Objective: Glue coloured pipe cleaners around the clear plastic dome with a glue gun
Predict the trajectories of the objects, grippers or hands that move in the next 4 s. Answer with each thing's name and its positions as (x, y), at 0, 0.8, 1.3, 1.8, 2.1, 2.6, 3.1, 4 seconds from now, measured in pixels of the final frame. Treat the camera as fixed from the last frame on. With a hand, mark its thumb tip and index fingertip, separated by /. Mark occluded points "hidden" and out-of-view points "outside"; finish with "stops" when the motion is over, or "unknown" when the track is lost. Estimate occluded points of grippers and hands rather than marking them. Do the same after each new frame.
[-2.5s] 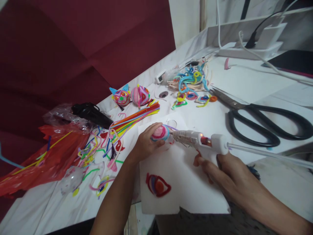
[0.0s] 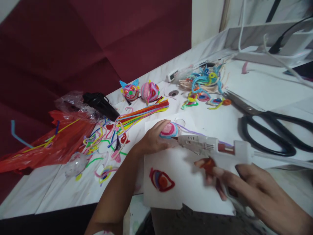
white hot glue gun: (220, 154) (250, 123) (264, 108) stops
purple pipe cleaner: (201, 134) (201, 134) (184, 127) (180, 131) (180, 135) (192, 173) (166, 159) (164, 162)

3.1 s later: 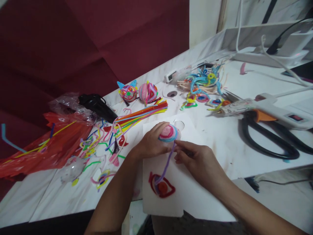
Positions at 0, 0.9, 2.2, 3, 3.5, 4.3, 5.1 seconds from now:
purple pipe cleaner: (167, 163) (165, 167) (187, 168) (185, 172) (182, 165) (173, 161) (161, 165)
white paper sheet: (183, 178) (183, 178) (194, 176) (196, 178) (201, 175) stops
red pipe cleaner eye: (162, 186) (162, 186) (194, 197) (194, 198) (204, 196) (206, 204) (206, 204)
left hand: (173, 151)/(170, 125) (173, 150)/(170, 124) (178, 147)/(172, 126) (176, 145)/(175, 130) (176, 144)/(174, 128) (175, 144)/(177, 129) (179, 154)/(175, 129)
right hand: (177, 149)/(170, 146) (176, 155)/(168, 143) (183, 158)/(175, 140) (182, 159)/(175, 143) (182, 154)/(175, 140) (180, 154)/(174, 141) (177, 164)/(173, 142)

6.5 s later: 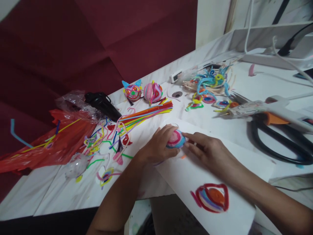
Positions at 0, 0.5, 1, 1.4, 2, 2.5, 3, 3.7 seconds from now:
purple pipe cleaner: (159, 163) (157, 162) (168, 158) (166, 158) hidden hidden hidden hidden
left hand: (179, 151)/(179, 129) (176, 152)/(177, 128) (181, 145)/(177, 125) (181, 146)/(176, 125) (176, 150)/(175, 125) (176, 149)/(175, 127) (172, 148)/(175, 127) (169, 147)/(174, 132)
right hand: (187, 143)/(177, 137) (184, 146)/(180, 137) (186, 137)/(181, 128) (183, 138)/(177, 132) (185, 139)/(178, 130) (186, 139)/(178, 135) (186, 139)/(179, 132) (185, 139)/(178, 132)

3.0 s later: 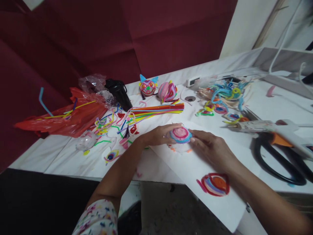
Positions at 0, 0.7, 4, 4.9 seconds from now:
white hot glue gun: (281, 133) (281, 133) hidden (260, 185)
left hand: (176, 144)/(183, 127) (174, 142)/(181, 130) (177, 145)/(192, 133) (182, 152)/(190, 134)

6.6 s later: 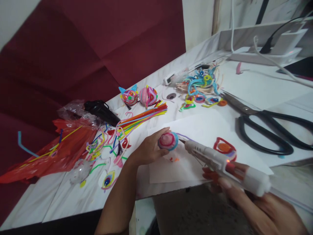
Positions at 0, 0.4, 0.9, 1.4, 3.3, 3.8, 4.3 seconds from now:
white hot glue gun: (227, 167) (214, 149) (207, 144) (208, 145) hidden hidden (214, 151)
purple pipe cleaner: (185, 137) hidden hidden hidden (199, 146) (196, 142) hidden
right hand: (222, 184)/(216, 171) (213, 158)/(205, 163) (207, 155)/(206, 166) (209, 154)/(208, 167) unknown

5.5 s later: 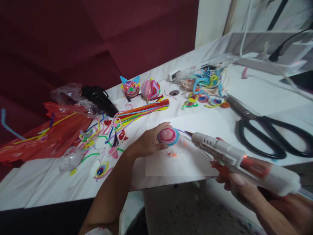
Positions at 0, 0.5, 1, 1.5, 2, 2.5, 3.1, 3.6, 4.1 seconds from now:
white hot glue gun: hidden (268, 101) (260, 110) stops
purple pipe cleaner: (185, 133) (201, 143) (200, 143) (188, 137) (183, 143) (178, 152) (172, 157) (164, 151) (170, 148)
left hand: (170, 148)/(170, 123) (168, 147)/(169, 123) (168, 147)/(169, 124) (170, 148)/(169, 123) (170, 147)/(172, 127) (171, 148)/(174, 129) (171, 147)/(174, 131) (170, 149)/(174, 133) (169, 150)/(173, 134)

